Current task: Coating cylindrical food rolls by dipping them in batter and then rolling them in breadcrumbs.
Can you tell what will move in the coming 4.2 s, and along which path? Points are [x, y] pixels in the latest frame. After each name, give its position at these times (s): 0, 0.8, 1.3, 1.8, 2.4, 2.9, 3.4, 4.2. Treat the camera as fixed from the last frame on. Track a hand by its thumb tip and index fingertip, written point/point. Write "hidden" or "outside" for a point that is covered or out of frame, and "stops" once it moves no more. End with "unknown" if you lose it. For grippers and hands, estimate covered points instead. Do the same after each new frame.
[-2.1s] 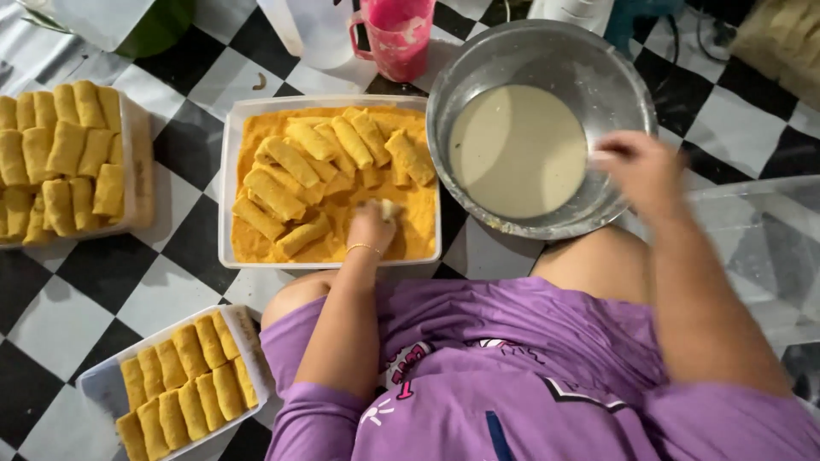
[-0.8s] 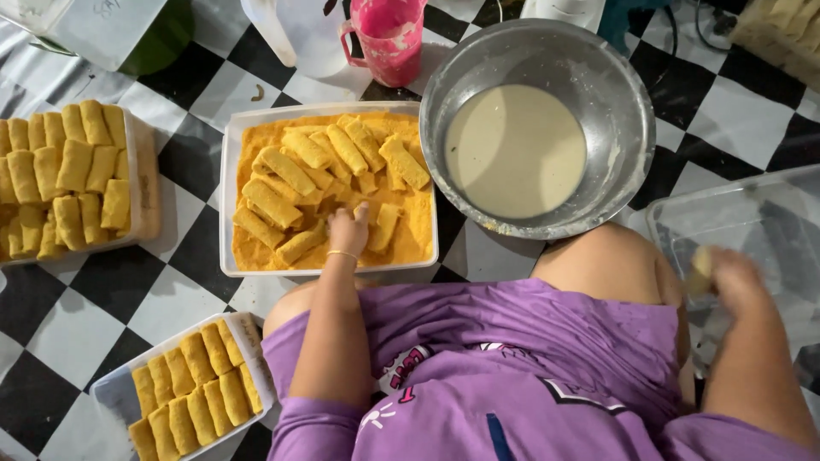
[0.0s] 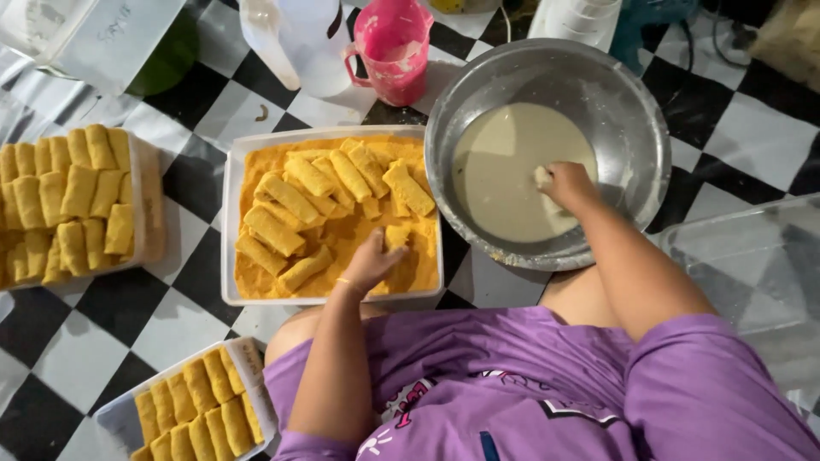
clear plastic container: [750, 282] [750, 282] [750, 282] [750, 282] [797, 265] outside [444, 25] [7, 13]
pale battered food roll: [547, 187] [553, 150] [458, 203] [394, 226] [405, 234] [387, 243] [392, 238] [402, 230]
breaded food roll: [397, 237] [411, 246] hidden hidden hidden hidden hidden hidden
left hand: [405, 250]/[392, 238] [422, 257]/[417, 237] [390, 246]/[385, 243] [393, 231]/[372, 223] [406, 253]/[395, 251] [367, 223]/[353, 237] [396, 237]/[389, 249] [394, 232]/[396, 245]
right hand: [540, 189]/[549, 179] [536, 155]/[549, 124] [477, 211]/[464, 186] [697, 207]/[705, 191] [773, 344]/outside outside [618, 34]/[621, 12] outside

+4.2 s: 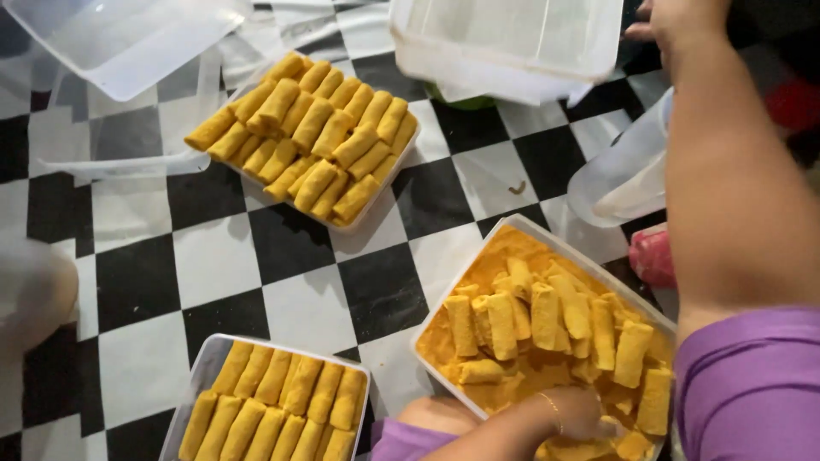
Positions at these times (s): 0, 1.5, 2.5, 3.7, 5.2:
pale battered food roll: [612, 429] [562, 377] [569, 389] [274, 347] [268, 378]
breaded food roll: [477, 373] [477, 373] [477, 373] [477, 373] [507, 372]
left hand: [615, 435]/[585, 430] [571, 378]/[544, 363] [560, 411]/[565, 370] [286, 353]/[268, 339] [497, 381]/[498, 363]
right hand: [615, 10]/[618, 5] outside outside outside/[776, 456] outside

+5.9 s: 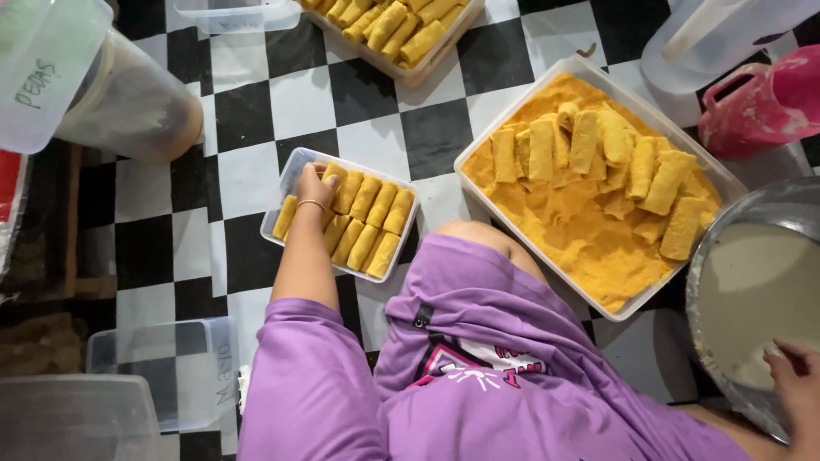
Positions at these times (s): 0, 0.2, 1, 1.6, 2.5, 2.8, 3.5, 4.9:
breaded food roll: [505, 155] [505, 155] [549, 153] [313, 165] [328, 180] stops
breaded food roll: hidden hidden hidden [504, 154] [504, 154] [504, 154] [510, 166] [309, 166]
left hand: [332, 179]/[326, 171] [337, 172]/[330, 170] [544, 168]/[553, 143] [309, 179]/[302, 162] [474, 151]/[477, 142] [491, 154]/[489, 151] [494, 178]/[512, 171] [317, 157]/[306, 144]
right hand: [772, 350]/[780, 342] [768, 352]/[775, 343] [770, 351]/[776, 344] [768, 346]/[776, 335] [755, 352]/[764, 345] [759, 357]/[765, 347] [754, 346]/[757, 339] [757, 341]/[767, 334]

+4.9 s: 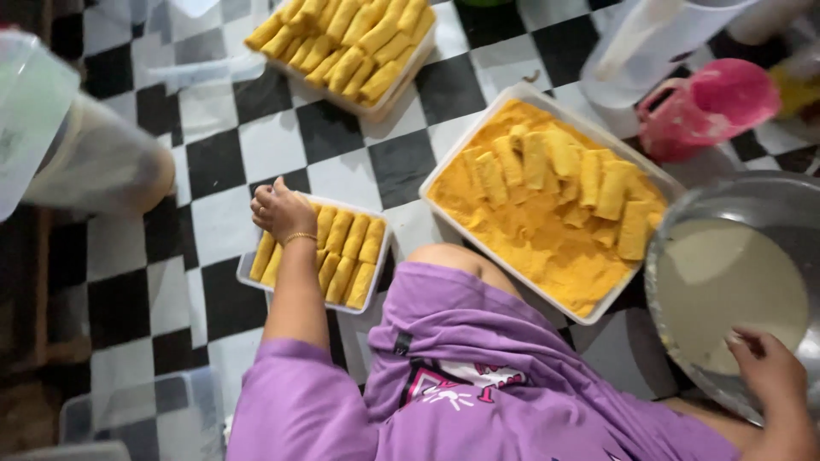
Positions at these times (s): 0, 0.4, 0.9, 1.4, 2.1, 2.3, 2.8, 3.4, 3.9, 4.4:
breaded food roll: [492, 178] [498, 166] [479, 191] [370, 265] hidden hidden hidden [367, 273] stops
breaded food roll: hidden [518, 166] [518, 166] [518, 166] [518, 166] [546, 155] [432, 184] [350, 265] hidden hidden
left hand: [292, 195]/[281, 182] [508, 175]/[485, 167] [481, 201]/[473, 183] [377, 266]/[368, 251] [505, 184]/[494, 174] [562, 168]/[521, 154] [420, 177]/[424, 164] [353, 262]/[345, 249] [378, 222]/[369, 210] [442, 184]/[441, 174]

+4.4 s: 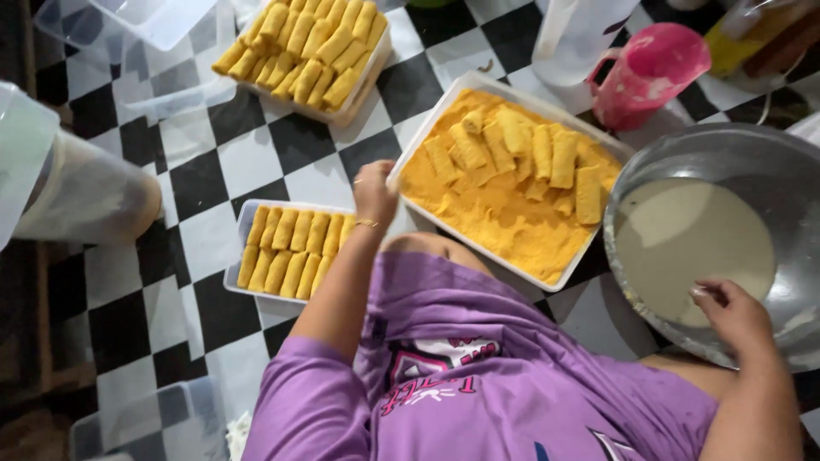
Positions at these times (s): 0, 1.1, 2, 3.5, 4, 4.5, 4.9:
breaded food roll: [441, 159] [357, 188] hidden hidden [306, 269] stops
breaded food roll: hidden hidden hidden [440, 155] [445, 156] [354, 198] [290, 261]
left hand: [395, 178]/[392, 169] [356, 195]/[356, 179] [399, 197]/[397, 186] [325, 240]/[311, 234] [455, 160]/[435, 154] [357, 206]/[352, 181] [297, 266]/[288, 257]

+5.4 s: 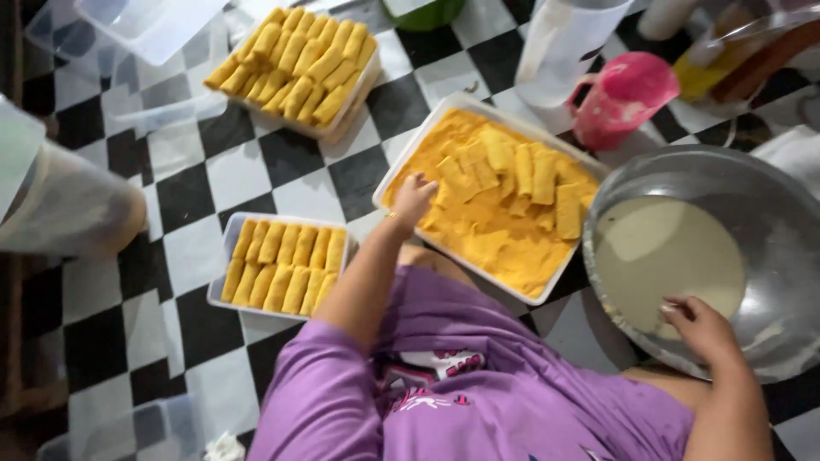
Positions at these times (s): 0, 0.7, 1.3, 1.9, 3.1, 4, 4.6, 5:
breaded food roll: [455, 177] [431, 185] [262, 274] [259, 291] [259, 291] [259, 291] [259, 291] hidden
breaded food roll: hidden [454, 176] [454, 176] [452, 174] [373, 189] [250, 272] [243, 290] [243, 290]
breaded food roll: hidden hidden [471, 166] [471, 166] [471, 166] [471, 166] [466, 178] [421, 176]
left hand: [434, 185]/[425, 176] [425, 188]/[415, 166] [271, 268]/[263, 261] [451, 181]/[444, 174] [385, 190]/[378, 170] [291, 242]/[272, 235] [472, 182]/[458, 173] [428, 168]/[423, 164]

